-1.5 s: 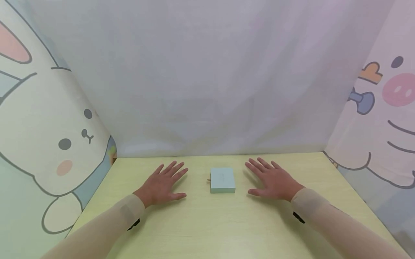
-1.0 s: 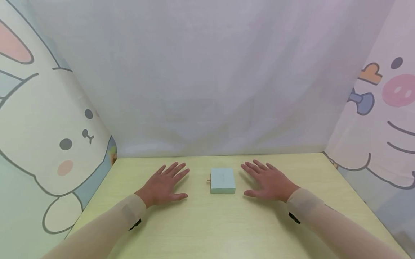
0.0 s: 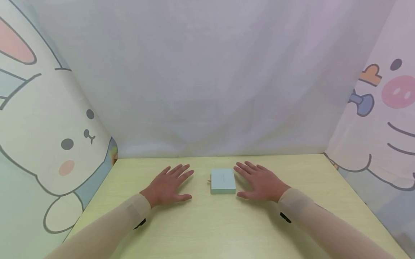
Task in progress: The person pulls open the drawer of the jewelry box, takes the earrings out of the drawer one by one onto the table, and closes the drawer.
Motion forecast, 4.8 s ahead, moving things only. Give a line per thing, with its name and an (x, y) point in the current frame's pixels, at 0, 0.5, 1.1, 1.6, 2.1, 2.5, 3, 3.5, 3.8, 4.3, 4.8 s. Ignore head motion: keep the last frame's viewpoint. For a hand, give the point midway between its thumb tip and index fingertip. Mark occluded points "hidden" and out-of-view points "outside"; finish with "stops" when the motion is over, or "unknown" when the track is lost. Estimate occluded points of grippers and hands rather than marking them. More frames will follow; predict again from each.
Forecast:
right hand: (237, 183) (233, 182) (226, 183) stops

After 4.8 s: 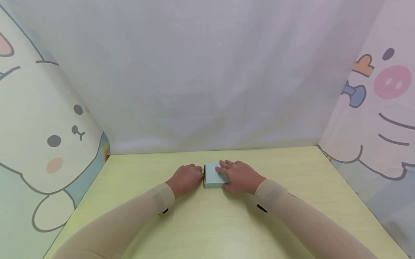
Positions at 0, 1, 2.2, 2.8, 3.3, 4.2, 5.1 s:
left hand: (199, 181) (199, 181) (197, 181) (196, 182) (194, 182) (191, 182) (190, 182)

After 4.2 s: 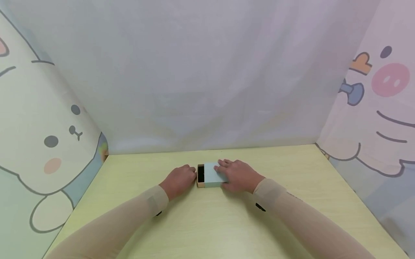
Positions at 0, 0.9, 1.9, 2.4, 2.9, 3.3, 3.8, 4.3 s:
left hand: (190, 181) (189, 182) (185, 181) stops

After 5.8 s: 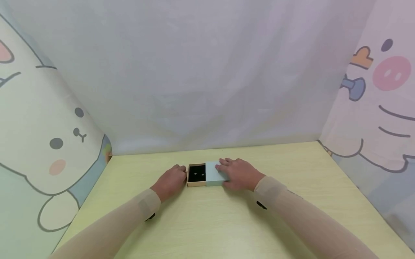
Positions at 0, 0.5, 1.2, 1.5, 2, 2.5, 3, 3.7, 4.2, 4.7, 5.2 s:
left hand: (183, 181) (184, 181) (183, 177) (182, 173) (184, 172) (188, 172) (190, 174) (193, 176) stops

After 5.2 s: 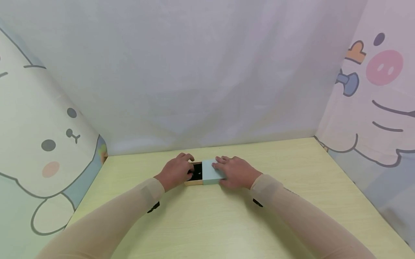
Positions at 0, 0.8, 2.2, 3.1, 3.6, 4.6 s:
left hand: (191, 176) (191, 177) (191, 175) (191, 176) (192, 178) (195, 185)

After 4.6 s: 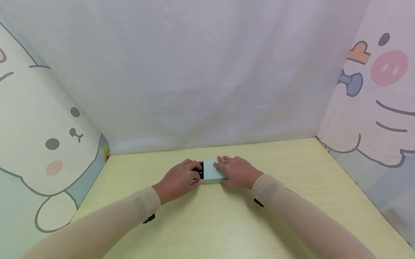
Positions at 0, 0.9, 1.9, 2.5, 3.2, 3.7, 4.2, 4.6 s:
left hand: (197, 185) (200, 192) (203, 201) (204, 204) stops

